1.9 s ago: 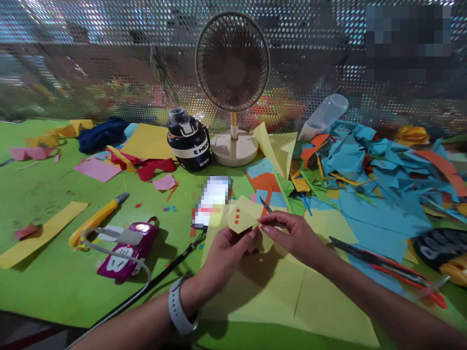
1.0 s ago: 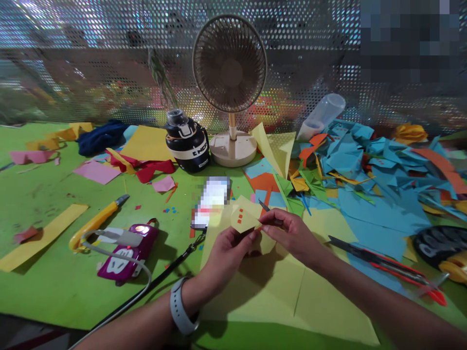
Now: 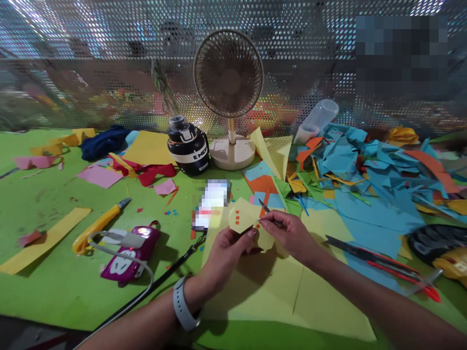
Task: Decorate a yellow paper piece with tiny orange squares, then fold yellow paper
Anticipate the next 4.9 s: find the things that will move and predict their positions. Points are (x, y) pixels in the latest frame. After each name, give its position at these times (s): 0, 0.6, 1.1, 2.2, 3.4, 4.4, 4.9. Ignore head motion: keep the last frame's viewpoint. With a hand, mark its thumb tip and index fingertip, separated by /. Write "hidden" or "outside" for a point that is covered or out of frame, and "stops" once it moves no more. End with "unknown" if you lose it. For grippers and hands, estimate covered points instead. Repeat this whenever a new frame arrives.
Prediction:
metal tweezers: (270, 214) (269, 214) (277, 216) (284, 213) (340, 195) (318, 228) (319, 241)
left hand: (258, 232)/(257, 231) (260, 233)/(256, 237) (254, 227)/(253, 226) (256, 232)/(256, 227) (264, 247)/(257, 240) (261, 240)/(254, 234) (264, 242)/(254, 235)
right hand: (261, 221)/(259, 226) (260, 223)/(258, 227) (290, 200)/(272, 211) (269, 217)/(269, 217) (335, 197)/(324, 189) (322, 226)/(310, 226) (461, 271)/(453, 251)

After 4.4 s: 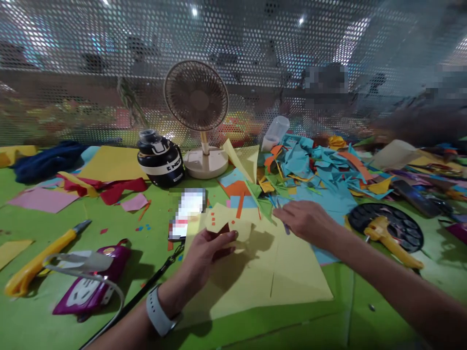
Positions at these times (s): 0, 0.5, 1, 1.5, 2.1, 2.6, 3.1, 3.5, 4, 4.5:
metal tweezers: (282, 216) (287, 229) stops
yellow hot glue gun: (387, 239) (382, 229) (380, 230) (378, 216) (282, 239) (282, 240) (281, 241) (278, 246) (331, 223) (370, 225)
left hand: (237, 233)/(231, 231) (239, 235)/(231, 232) (241, 236)/(234, 233) (241, 234)/(237, 238) (239, 236)/(237, 237) (240, 237)/(237, 236) (240, 238)/(238, 236) (242, 238)/(241, 239) (239, 234)/(232, 233) (240, 235)/(233, 231)
right hand: (285, 213)/(277, 215) (376, 229)/(371, 216) (384, 235)/(387, 237) (326, 218)/(329, 218) (269, 253)/(270, 252) (272, 254)/(267, 250) (270, 254)/(267, 247) (268, 255)/(278, 258) (327, 229)/(329, 226) (380, 231)/(383, 230)

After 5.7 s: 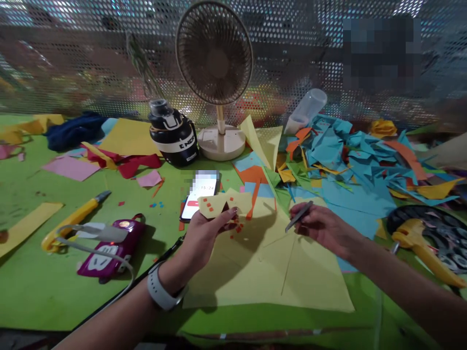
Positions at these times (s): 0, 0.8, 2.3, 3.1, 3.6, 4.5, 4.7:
yellow paper cutout with orange squares: (223, 201) (218, 198) (221, 199) (233, 206) (234, 206) (236, 209) (236, 209)
metal tweezers: (298, 217) (258, 225) (255, 233) (268, 213) (272, 210) stops
tiny orange paper square: (231, 199) (226, 194) (228, 196) (242, 208) (242, 209) (245, 212) (245, 213)
tiny orange paper square: hidden hidden (237, 229) (245, 212) (245, 212) (248, 215) (248, 216)
left hand: (236, 211)/(234, 206) (230, 205)/(228, 201) (233, 206)/(232, 203) (246, 219)/(245, 216) (247, 219)/(245, 217) (250, 222)/(248, 219) (250, 223)/(248, 220)
right hand: (301, 217)/(295, 212) (246, 230)/(241, 231) (246, 238)/(236, 235) (264, 216)/(254, 211) (267, 213)/(259, 207) (266, 212)/(264, 204) (266, 211)/(265, 204)

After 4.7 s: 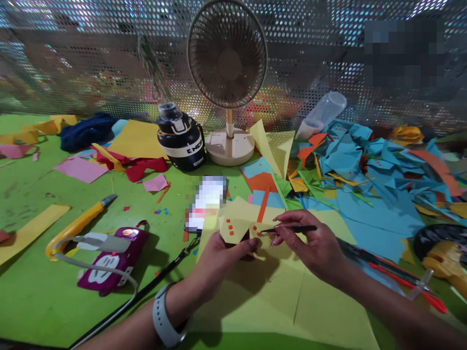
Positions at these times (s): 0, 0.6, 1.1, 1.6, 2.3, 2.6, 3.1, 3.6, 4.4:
yellow paper cutout with orange squares: (245, 224) (247, 224) (246, 226) (247, 225) (248, 230) (253, 226) (255, 224) (256, 225) (259, 232)
tiny orange paper square: (255, 228) (257, 231) (256, 234) (257, 234) (259, 239) (262, 234) (265, 231) (265, 233) (268, 236)
tiny orange paper square: (258, 233) (259, 236) (259, 239) (261, 239) (263, 239) (264, 239) hidden hidden (270, 241)
left hand: (260, 241)/(258, 237) (262, 245)/(259, 241) (262, 243)/(258, 245) (262, 245)/(259, 244) (263, 248)/(261, 239) (265, 254)/(264, 241) (267, 251)/(264, 251) (267, 253)/(261, 251) (269, 260)/(266, 251)
right hand: (278, 230)/(277, 222) (277, 233)/(278, 228) (277, 235)/(277, 231) (271, 232)/(267, 220) (271, 237)/(267, 227) (275, 232)/(272, 221) (268, 240)/(269, 221) (268, 243)/(266, 223) (277, 245)/(268, 227)

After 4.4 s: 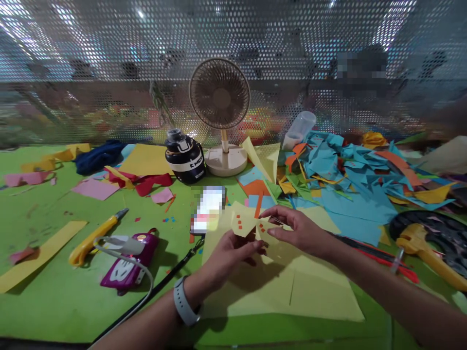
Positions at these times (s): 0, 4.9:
yellow paper cutout with orange squares: (252, 224) (240, 223)
yellow hot glue gun: (423, 246) (308, 249)
tiny orange paper square: (260, 227) (248, 219)
tiny orange paper square: (263, 230) (251, 222)
left hand: (262, 244)/(260, 240) (247, 236)/(251, 230)
right hand: (268, 232)/(260, 219) (297, 260)/(304, 263)

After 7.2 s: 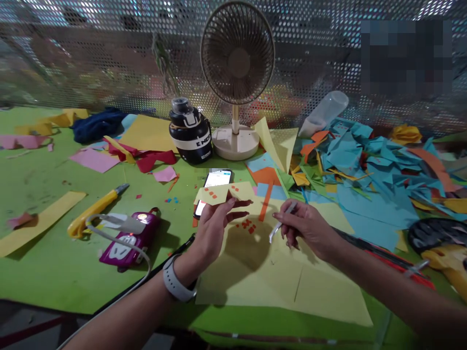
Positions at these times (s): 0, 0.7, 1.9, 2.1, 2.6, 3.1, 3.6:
yellow paper cutout with orange squares: (225, 193) (236, 200) stops
metal tweezers: (282, 222) (276, 216) (275, 217) (274, 217) (274, 218) (269, 229) (270, 228)
tiny orange paper square: (233, 188) (242, 198) stops
tiny orange paper square: (236, 191) (245, 201) stops
left hand: (236, 199)/(238, 197) (244, 206)/(245, 208) stops
right hand: (274, 213)/(280, 215) (266, 215)/(267, 216) (268, 215)/(265, 212) (266, 216)/(265, 213) (266, 218)/(262, 213) (264, 234)/(255, 223) (266, 232)/(256, 221)

